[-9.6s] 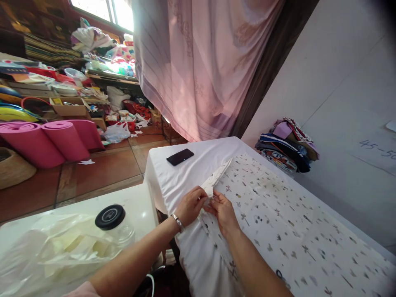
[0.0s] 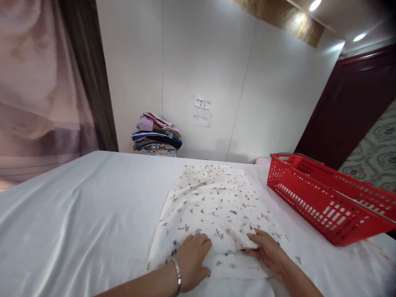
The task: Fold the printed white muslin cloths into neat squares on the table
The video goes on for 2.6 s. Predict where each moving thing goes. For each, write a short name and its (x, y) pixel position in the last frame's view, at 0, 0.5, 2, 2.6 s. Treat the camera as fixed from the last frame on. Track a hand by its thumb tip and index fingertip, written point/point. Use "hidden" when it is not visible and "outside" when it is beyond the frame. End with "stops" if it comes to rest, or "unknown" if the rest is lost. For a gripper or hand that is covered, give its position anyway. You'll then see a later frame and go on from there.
left hand: (211, 272)/(215, 250) (189, 261)/(200, 262) unknown

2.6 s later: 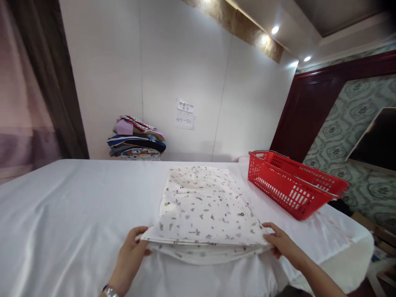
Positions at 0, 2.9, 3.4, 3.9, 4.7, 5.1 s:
printed white muslin cloth: (204, 206) (150, 199) (146, 214) (145, 214) (149, 203) (149, 203)
right hand: (264, 235)/(262, 228) (137, 279)/(123, 274) (218, 184)/(218, 185) (216, 186)/(217, 186) (218, 183)/(217, 180) (223, 188)/(222, 186)

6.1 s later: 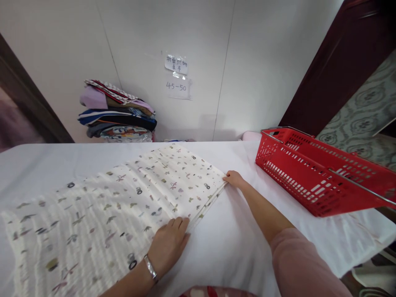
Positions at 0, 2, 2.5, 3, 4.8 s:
printed white muslin cloth: (125, 208) (141, 224) (141, 221) (141, 222) (183, 95)
left hand: (183, 234)/(189, 224) outside outside outside unknown

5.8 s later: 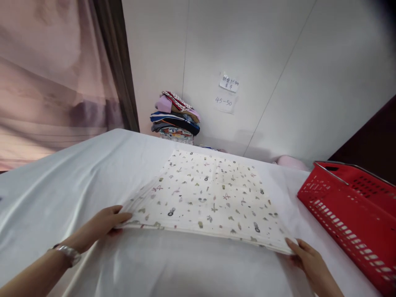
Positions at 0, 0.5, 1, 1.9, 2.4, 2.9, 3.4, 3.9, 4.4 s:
left hand: (135, 215)/(129, 217) (137, 222)/(135, 211) (206, 244)/(207, 240) (211, 244)/(213, 237) (209, 234)/(210, 233) (209, 233)/(211, 236) (219, 236)/(218, 240) (218, 239)/(221, 242) (220, 241)/(222, 241)
right hand: (284, 242)/(286, 244) (284, 246)/(288, 235) (243, 247)/(237, 242) (240, 247)/(233, 241) (241, 243)/(234, 237) (238, 241)/(232, 238) (238, 240)/(232, 237) (239, 247)/(232, 241) (239, 245)/(233, 241)

